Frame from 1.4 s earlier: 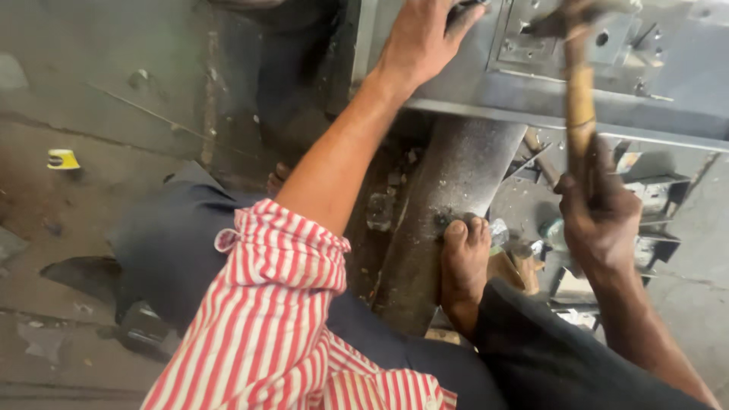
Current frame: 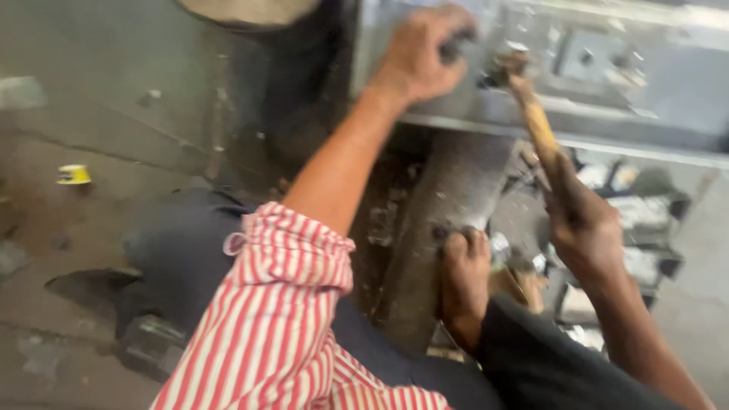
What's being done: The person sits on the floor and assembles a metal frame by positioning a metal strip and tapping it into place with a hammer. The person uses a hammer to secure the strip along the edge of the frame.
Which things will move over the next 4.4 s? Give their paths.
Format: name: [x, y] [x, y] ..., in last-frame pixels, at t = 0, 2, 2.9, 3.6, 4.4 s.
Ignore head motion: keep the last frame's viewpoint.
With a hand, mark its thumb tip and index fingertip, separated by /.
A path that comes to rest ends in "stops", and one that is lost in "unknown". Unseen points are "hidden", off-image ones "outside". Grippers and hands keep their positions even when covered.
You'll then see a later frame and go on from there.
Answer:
wooden-handled hammer: [544, 137] [592, 94] [572, 212] [591, 223] [591, 223]
grey metal frame panel with lock plate: [552, 71] [552, 71] [591, 53] [589, 53] outside
left hand: [463, 37]/[472, 11] outside/[448, 3] [430, 110]/[390, 86] [493, 90]/[498, 88] [546, 16]/outside
right hand: [551, 183]/[562, 156] [582, 177]/[598, 177] [553, 199]/[554, 186] [519, 237]/[517, 211] [596, 33]/[615, 23]

